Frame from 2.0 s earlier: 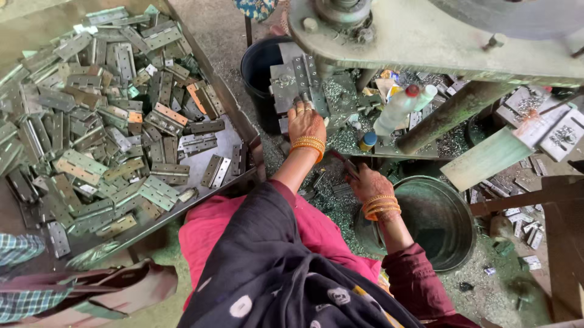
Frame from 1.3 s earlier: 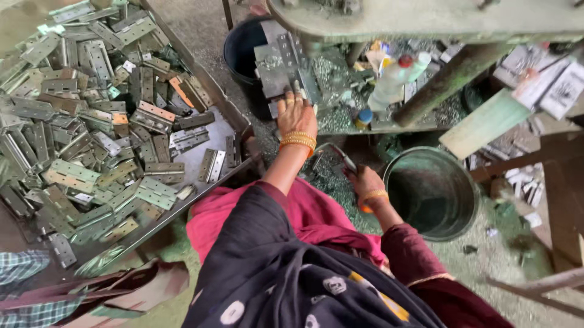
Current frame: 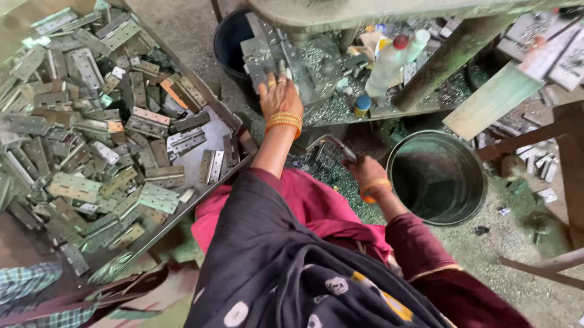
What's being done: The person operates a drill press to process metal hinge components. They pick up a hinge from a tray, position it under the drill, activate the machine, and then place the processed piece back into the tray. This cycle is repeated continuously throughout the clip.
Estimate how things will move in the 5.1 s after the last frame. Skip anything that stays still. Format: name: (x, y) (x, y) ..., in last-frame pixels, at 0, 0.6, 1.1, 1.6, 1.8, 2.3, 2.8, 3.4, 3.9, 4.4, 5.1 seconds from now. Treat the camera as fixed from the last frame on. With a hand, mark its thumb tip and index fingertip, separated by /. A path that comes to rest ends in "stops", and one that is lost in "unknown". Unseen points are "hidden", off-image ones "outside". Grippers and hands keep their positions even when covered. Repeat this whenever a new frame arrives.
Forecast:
bent metal lever handle: (339, 145) (336, 141) (337, 133) (328, 131) (332, 143) (332, 145) (335, 146) (337, 149) (310, 126) (317, 125) (318, 126)
steel hinge: (281, 56) (278, 62) (257, 25) (257, 25) (257, 25) (257, 25) (257, 25) (257, 25) hidden hidden hidden
steel hinge: hidden hidden (299, 80) (279, 79) (275, 75) (282, 72) (281, 68) (271, 67) (264, 54) stops
steel hinge: (211, 167) (211, 167) (211, 167) (211, 167) (211, 167) (211, 167) (211, 167) (211, 167) (211, 167) (211, 167) (201, 160)
left hand: (290, 87)/(284, 80) (294, 89)/(285, 80) (315, 83)/(312, 77) (297, 89)/(288, 81) (298, 90)/(290, 85) (296, 91)/(290, 81) (294, 95)/(287, 87) (285, 95)/(284, 80) (208, 168)/(198, 163) (207, 154)/(196, 155) (207, 160)/(208, 158)
right hand: (341, 161)/(352, 162) (345, 148)/(358, 138) (344, 124)/(353, 120) (339, 137)/(356, 127) (342, 165)/(350, 159) (340, 166)/(349, 163) (337, 164)/(349, 165) (348, 167)/(359, 158) (332, 121)/(345, 119) (332, 126)/(346, 123) (335, 126)/(348, 123)

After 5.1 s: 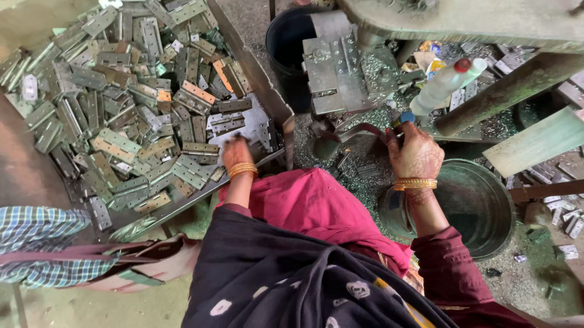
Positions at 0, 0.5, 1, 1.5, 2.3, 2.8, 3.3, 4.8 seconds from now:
bent metal lever handle: (370, 128) (378, 128) (378, 134) (371, 137) (367, 146) (367, 142) (373, 144) (374, 148)
steel hinge: (245, 141) (267, 150) (358, 95) (345, 76) (338, 69) (338, 64) (344, 63) (350, 73)
left hand: (242, 144)/(243, 141) (257, 149)/(258, 142) (353, 112)/(347, 108) (354, 91)/(337, 81) (338, 90)/(333, 80) (337, 83)/(332, 72) (346, 90)/(334, 76) (352, 98)/(344, 91)
right hand: (387, 132)/(401, 132) (392, 132)/(404, 136) (389, 136)/(403, 134) (381, 155)/(396, 144) (377, 164)/(386, 166) (377, 162)/(388, 164) (387, 157)/(399, 146) (374, 173)/(385, 174)

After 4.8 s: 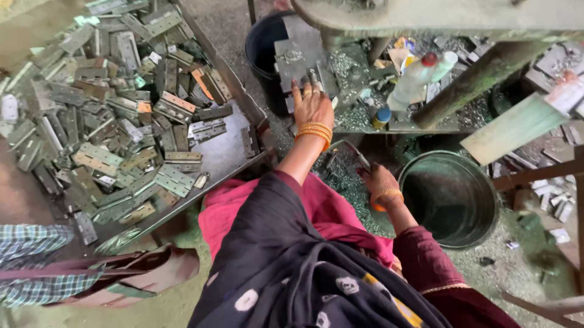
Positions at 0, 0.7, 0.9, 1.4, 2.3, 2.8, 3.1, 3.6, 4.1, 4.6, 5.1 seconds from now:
steel hinge: (316, 78) (303, 71) (311, 74) (306, 53) stops
steel hinge: (250, 141) (250, 141) (250, 141) (250, 141) (250, 141) (246, 140) (253, 141) (238, 156) (220, 117) (316, 92) (314, 89)
left hand: (324, 102)/(317, 96) (317, 87)/(307, 79) (317, 96)/(310, 86) (315, 84)/(310, 74) (288, 122)/(283, 106) (254, 149)/(241, 143) (240, 150)/(233, 138) (232, 150)/(220, 135) (224, 129)/(223, 117) (332, 114)/(321, 106) (327, 104)/(314, 98)
right hand: (354, 172)/(365, 172) (357, 162)/(370, 161) (355, 173)/(365, 174) (355, 167)/(366, 168) (356, 170)/(368, 170) (360, 172)/(372, 171) (361, 168)/(372, 169) (364, 164)/(378, 160) (358, 161)/(372, 161) (359, 162)/(371, 159) (353, 171)/(364, 171)

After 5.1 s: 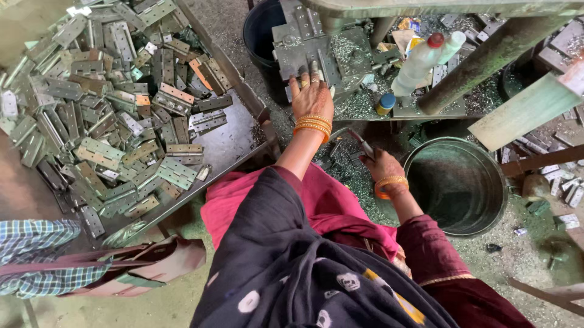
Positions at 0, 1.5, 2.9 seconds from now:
steel hinge: (318, 71) (307, 35) (311, 63)
left hand: (332, 86)/(318, 80) (315, 60)/(311, 54) (321, 76)/(312, 62)
right hand: (359, 156)/(371, 156) (361, 158)/(372, 157) (360, 147)/(374, 142)

